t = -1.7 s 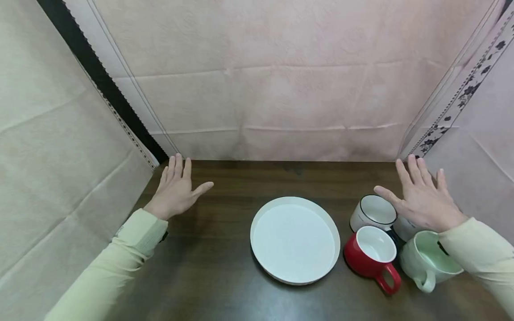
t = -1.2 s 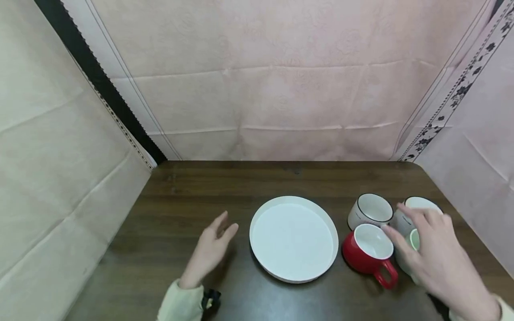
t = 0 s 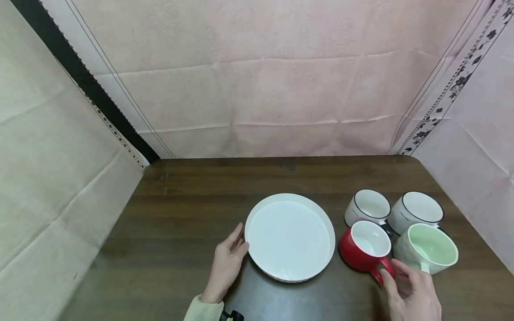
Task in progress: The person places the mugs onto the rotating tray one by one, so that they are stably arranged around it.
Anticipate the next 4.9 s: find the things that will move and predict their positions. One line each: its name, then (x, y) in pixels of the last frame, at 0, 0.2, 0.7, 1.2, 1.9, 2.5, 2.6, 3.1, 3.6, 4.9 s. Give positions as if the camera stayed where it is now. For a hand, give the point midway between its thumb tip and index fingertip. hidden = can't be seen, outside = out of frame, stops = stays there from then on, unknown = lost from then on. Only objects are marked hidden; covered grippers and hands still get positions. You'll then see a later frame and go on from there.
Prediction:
red mug with white interior: (365, 247) (365, 247) (365, 247) (365, 247) (366, 244) (362, 239) (361, 237) (353, 232) (342, 228) (325, 221)
right hand: (385, 266) (385, 266) (385, 266) (386, 267) (390, 264) (388, 259) (387, 258) (378, 250) (368, 245) (350, 236)

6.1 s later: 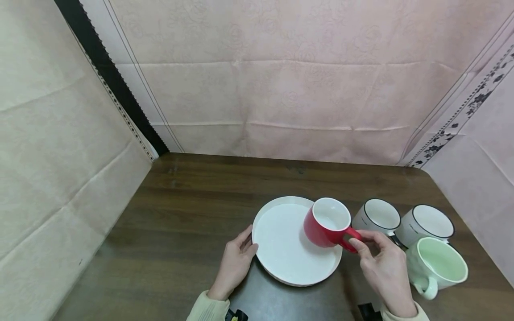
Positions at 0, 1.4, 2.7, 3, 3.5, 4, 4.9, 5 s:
red mug with white interior: (328, 223) (322, 218) (319, 214) (318, 213) (317, 212) (316, 211) (313, 211) (312, 211)
right hand: (352, 236) (346, 231) (342, 223) (342, 223) (341, 221) (340, 221) (335, 219) (334, 219)

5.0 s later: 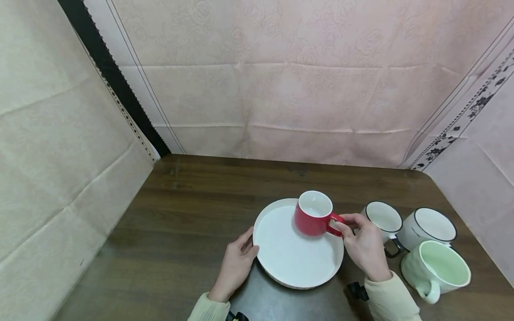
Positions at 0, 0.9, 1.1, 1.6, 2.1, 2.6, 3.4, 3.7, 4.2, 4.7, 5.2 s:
light green mug: (436, 267) (436, 267) (436, 267) (436, 267) (436, 267) (436, 267) (436, 267) (436, 267) (436, 267) (444, 272) (445, 274)
right hand: (335, 221) (331, 221) (332, 221) (331, 221) (330, 222) (331, 219) (404, 238) (438, 268) (427, 283) (430, 285) (434, 291)

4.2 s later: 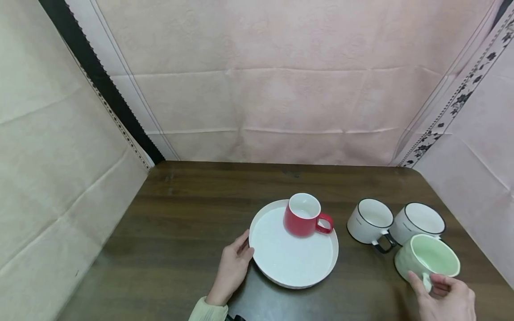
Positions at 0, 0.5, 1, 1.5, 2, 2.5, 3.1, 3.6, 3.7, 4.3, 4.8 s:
right hand: (420, 275) (423, 278) (427, 283) (448, 283) (459, 287) (461, 289) (468, 291) (467, 287) stops

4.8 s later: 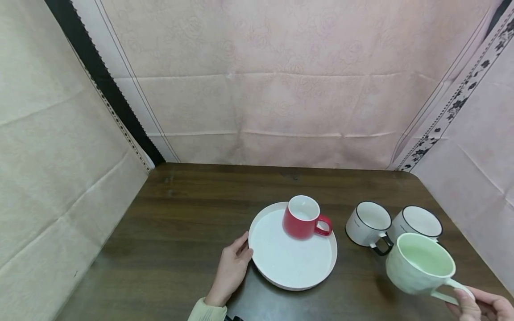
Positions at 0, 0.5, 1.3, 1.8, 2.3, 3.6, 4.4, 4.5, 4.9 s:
light green mug: (421, 264) (412, 264) (405, 263) (400, 259) (390, 255) (365, 249) (356, 247) (355, 247) (350, 246)
right hand: (461, 287) (454, 284) (447, 280) (442, 277) (429, 270) (399, 261) (390, 260) (389, 260) (381, 258)

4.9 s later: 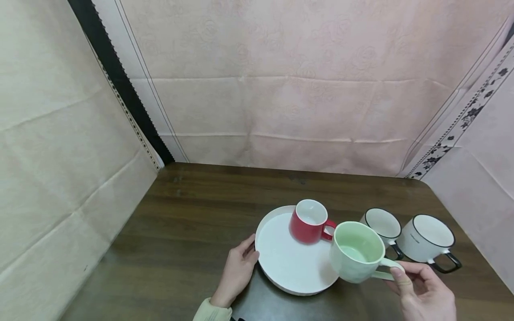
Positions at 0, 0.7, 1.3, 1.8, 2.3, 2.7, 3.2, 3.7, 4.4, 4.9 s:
light green mug: (357, 252) (347, 250) (339, 250) (335, 249) (329, 247) (323, 247) (316, 247) (312, 247) (307, 246) (299, 243)
right hand: (390, 265) (378, 263) (371, 261) (365, 261) (360, 258) (352, 256) (344, 256) (339, 256) (333, 255) (324, 251)

